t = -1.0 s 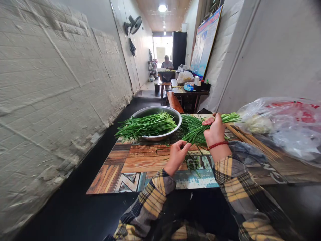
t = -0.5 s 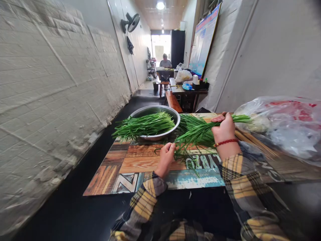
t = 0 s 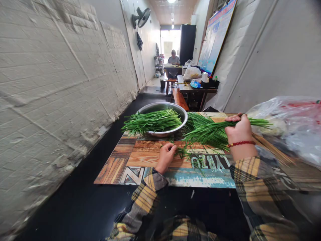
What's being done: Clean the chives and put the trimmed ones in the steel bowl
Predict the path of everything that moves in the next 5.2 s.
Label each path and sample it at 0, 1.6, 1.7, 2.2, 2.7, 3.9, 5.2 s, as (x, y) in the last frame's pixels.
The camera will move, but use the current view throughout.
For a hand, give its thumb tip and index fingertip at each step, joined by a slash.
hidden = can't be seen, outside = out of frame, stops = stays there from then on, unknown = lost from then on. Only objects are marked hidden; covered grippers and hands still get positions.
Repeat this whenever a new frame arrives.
large bunch of chives: (223, 127) (200, 138) (198, 134) (217, 133) (220, 138) (204, 136) hidden
left hand: (177, 146)/(177, 150) (206, 145)/(205, 147) (200, 142)/(200, 144) (181, 148)/(185, 145) (175, 140)/(178, 143) (206, 152)/(203, 138) (177, 137)/(180, 133)
right hand: (238, 115)/(241, 116) (201, 124)/(200, 130) (198, 129)/(197, 127) (230, 117)/(231, 120) (235, 116)/(241, 118) (196, 130)/(197, 134) (208, 154)/(207, 151)

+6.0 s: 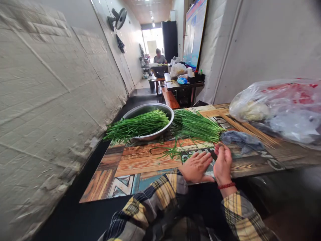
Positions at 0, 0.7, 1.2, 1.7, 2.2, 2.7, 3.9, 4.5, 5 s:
left hand: (214, 183)/(212, 160) (197, 145)/(199, 145) (188, 136)/(190, 137) (184, 139)/(187, 139) (183, 140)/(186, 141) (177, 137)/(179, 137) (188, 142)/(188, 148) (189, 144)/(187, 149) (186, 138)/(184, 142)
right hand: (222, 148)/(218, 145) (213, 147)/(209, 144) (192, 153)/(189, 150) (190, 155)/(188, 148) (203, 145)/(204, 145) (192, 147)/(192, 150) (198, 147)/(197, 147) (196, 148)/(194, 149) (216, 138)/(215, 136)

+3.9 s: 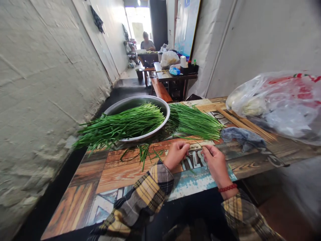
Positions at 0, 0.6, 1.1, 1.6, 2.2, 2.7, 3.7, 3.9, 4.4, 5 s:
small bunch of chive stalks: hidden hidden hidden (201, 138) (194, 141) (193, 151) (190, 150) (190, 151) (186, 145) (185, 144)
left hand: (191, 143)/(190, 150) (191, 145)/(189, 152) (188, 139)/(186, 143) unknown
right hand: (202, 149)/(200, 147) (199, 149)/(196, 150) (219, 137)/(217, 134) (216, 139)/(215, 140) (211, 148)/(209, 148) (207, 152)/(206, 142) (210, 149)/(208, 151) (212, 147)/(210, 150) (212, 149)/(208, 146) (217, 139)/(215, 141)

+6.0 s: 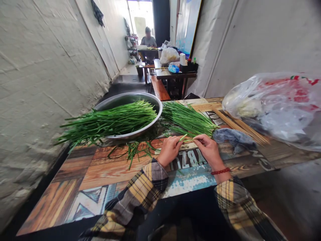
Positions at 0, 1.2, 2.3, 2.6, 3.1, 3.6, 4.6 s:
right hand: (195, 140)/(193, 141) (205, 144)/(204, 144) (204, 143)/(201, 145) (194, 148)/(194, 146) (203, 145)/(200, 146) (202, 146)/(200, 147) (210, 141)/(210, 142)

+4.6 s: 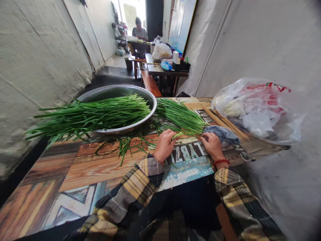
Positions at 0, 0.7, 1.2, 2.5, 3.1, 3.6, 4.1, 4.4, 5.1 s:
small bunch of chive stalks: (169, 140) (168, 140) (170, 141) (166, 140) (174, 147) (172, 142) (166, 138) (164, 135) (167, 138)
left hand: (177, 137)/(176, 142) (177, 137)/(178, 137) (174, 141)/(178, 142) (174, 135)/(176, 137) (179, 148)/(184, 149) (180, 142)/(180, 145) (171, 134)/(172, 140) (169, 131)/(170, 135) (173, 136)/(174, 141)
right hand: (201, 137)/(201, 138) (192, 141)/(190, 142) (201, 136)/(198, 136) (192, 148)/(192, 148) (186, 146)/(184, 147) (186, 143)/(185, 139) (195, 138)/(194, 138) (186, 135)/(186, 136) (195, 141)/(193, 141)

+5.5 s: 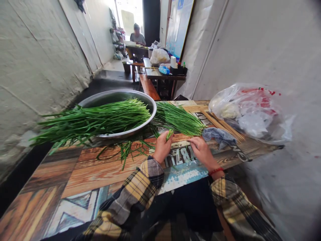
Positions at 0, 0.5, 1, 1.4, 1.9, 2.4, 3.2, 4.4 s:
small bunch of chive stalks: (166, 139) (166, 138) (172, 138) (172, 139) (172, 138) (174, 142) (169, 137) (171, 141)
left hand: (172, 134)/(174, 139) (174, 134)/(175, 138) (180, 139)/(180, 140) (178, 138)/(179, 141) (178, 139)/(180, 141) (180, 143)/(179, 146) (171, 136)/(171, 140) (180, 141)/(177, 146)
right hand: (191, 144)/(186, 142) (188, 141)/(187, 141) (185, 140)/(184, 140) (191, 138)/(188, 139) (199, 137)/(194, 140) (185, 144)/(184, 145) (188, 140)/(188, 136) (193, 135)/(191, 135)

